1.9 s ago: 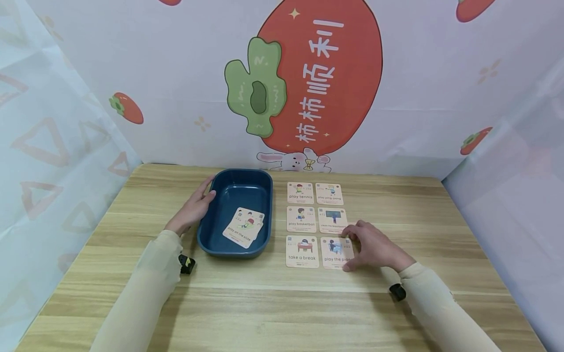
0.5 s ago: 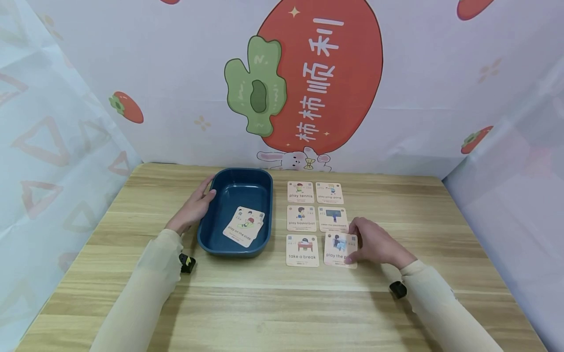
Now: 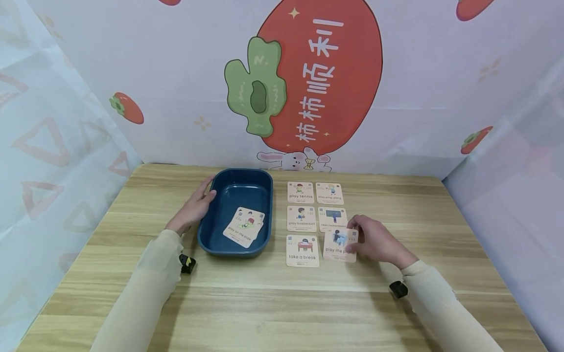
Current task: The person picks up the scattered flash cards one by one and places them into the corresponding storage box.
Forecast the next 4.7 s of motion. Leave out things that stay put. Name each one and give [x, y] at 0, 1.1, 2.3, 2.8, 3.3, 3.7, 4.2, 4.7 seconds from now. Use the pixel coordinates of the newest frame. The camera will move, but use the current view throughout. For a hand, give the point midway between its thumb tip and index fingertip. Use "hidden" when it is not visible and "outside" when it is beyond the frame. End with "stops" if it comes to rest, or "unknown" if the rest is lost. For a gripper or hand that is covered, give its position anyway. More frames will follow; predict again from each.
"play the piano" flash card: [340, 244] [339, 235] [330, 217] [324, 213] [318, 211] [312, 209] [303, 205] [292, 204]
right hand: [349, 241] [350, 232] [341, 216] [335, 212] [329, 210] [322, 208] [314, 205] [303, 203]

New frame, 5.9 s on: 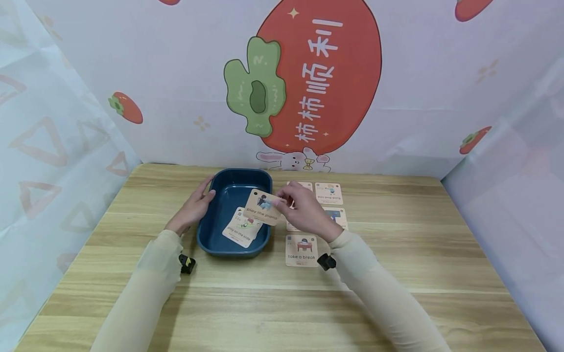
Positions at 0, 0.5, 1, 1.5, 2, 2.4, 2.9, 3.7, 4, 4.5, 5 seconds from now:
"play the piano" flash card: [264, 207] [260, 211] [255, 212] [255, 218] [253, 226] [244, 235] stops
right hand: [273, 204] [269, 207] [264, 208] [263, 215] [260, 221] [262, 223] [272, 222] [296, 230] [301, 238] [306, 250] [308, 254]

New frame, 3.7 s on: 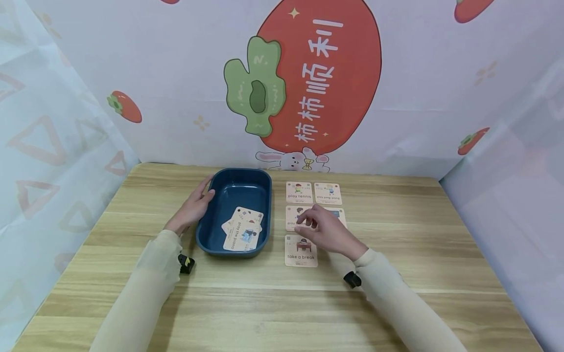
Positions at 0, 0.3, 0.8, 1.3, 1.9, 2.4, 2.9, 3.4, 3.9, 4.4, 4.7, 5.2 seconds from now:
"take a break" flash card: [300, 250] [300, 250] [300, 250] [300, 250] [302, 251] [303, 250] [304, 246] [305, 244] [304, 241] [304, 238] [303, 230] [300, 215]
right hand: [296, 230] [301, 238] [305, 250] [307, 254] [309, 254] [312, 250] [313, 243] [315, 240] [314, 237] [314, 233] [314, 226] [311, 214]

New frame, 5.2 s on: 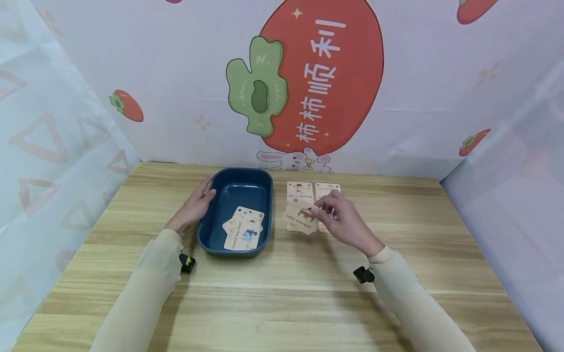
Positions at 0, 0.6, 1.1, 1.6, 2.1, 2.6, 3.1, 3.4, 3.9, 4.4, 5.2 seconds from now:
"take a break" flash card: [301, 215] [295, 203] [284, 201] [269, 202] [259, 207] [254, 214] [253, 218] [254, 220] [252, 229] [244, 235] [244, 235]
right hand: [313, 214] [308, 203] [296, 200] [280, 200] [270, 203] [264, 211] [261, 217] [261, 220] [260, 223] [262, 223] [282, 221]

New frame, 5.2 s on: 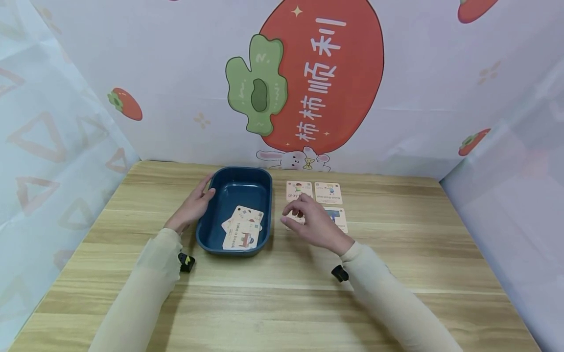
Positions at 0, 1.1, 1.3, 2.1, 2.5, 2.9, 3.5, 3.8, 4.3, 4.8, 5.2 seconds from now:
right hand: [282, 220] [314, 220] [319, 221] [333, 223] [335, 222] [336, 221] [337, 221] [338, 222] [342, 220] stops

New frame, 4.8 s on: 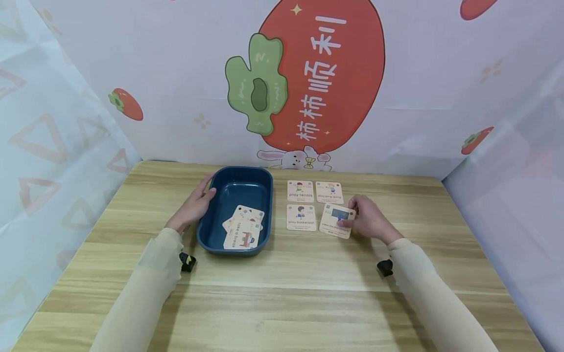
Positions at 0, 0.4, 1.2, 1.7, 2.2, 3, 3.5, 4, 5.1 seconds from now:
flash card with blackboard picture: [337, 220] [336, 220] [335, 220] [328, 213] [321, 206] [302, 202] [287, 202] [271, 204] [258, 209]
right hand: [346, 219] [344, 220] [343, 219] [338, 213] [332, 207] [311, 202] [296, 202] [280, 203] [264, 206]

